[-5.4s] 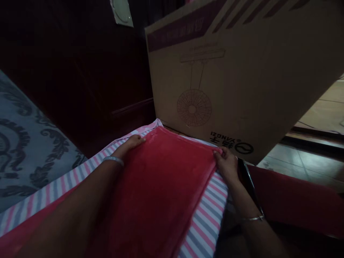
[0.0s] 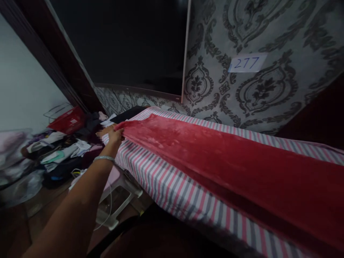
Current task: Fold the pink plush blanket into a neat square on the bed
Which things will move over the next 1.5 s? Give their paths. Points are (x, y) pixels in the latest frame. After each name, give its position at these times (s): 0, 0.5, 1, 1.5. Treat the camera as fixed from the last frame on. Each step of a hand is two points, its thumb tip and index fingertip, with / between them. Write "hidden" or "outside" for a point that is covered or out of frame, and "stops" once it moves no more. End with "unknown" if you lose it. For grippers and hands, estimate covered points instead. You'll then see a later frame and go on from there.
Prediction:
pink plush blanket: (236, 161) (239, 165) (241, 168) (241, 168)

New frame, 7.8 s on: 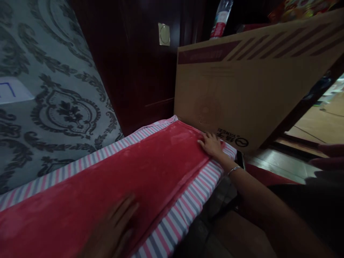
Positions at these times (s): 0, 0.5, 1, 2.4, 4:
pink plush blanket: (107, 190) (107, 190) (107, 190) outside outside
left hand: (138, 241)/(144, 214) outside/(145, 230) outside unknown

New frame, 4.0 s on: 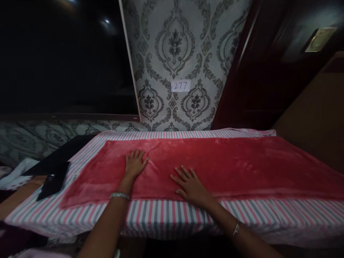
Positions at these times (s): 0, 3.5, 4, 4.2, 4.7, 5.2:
right hand: (176, 188)/(171, 174) (274, 180)/(277, 173) (215, 171)/(214, 160) (228, 161)/(224, 153) (235, 137)/(233, 134) (230, 137)/(230, 133)

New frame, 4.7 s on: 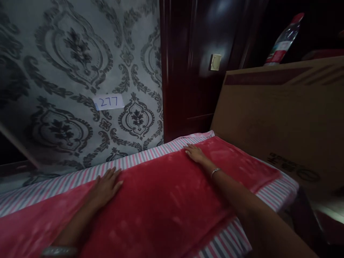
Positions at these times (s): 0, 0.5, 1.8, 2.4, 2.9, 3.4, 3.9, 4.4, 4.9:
pink plush blanket: (150, 204) (150, 204) (130, 221) (152, 238) (182, 205) (179, 208) (175, 209) (178, 211) (180, 211)
left hand: (118, 183)/(119, 172) (121, 187)/(120, 175) outside outside (127, 213)/(127, 198) outside outside outside outside
right hand: (187, 152)/(185, 147) (183, 152)/(183, 147) (150, 227)/(141, 212) (143, 229)/(138, 215) (146, 223)/(137, 214) (135, 193)/(133, 183) (134, 195)/(132, 179) (137, 238)/(138, 203) (150, 251)/(135, 244)

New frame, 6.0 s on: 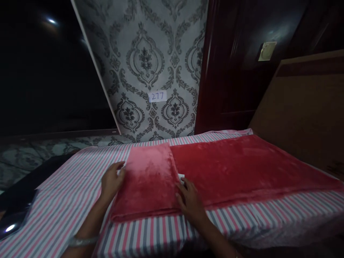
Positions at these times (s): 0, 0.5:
left hand: (127, 168)/(128, 164) (166, 145)/(164, 145)

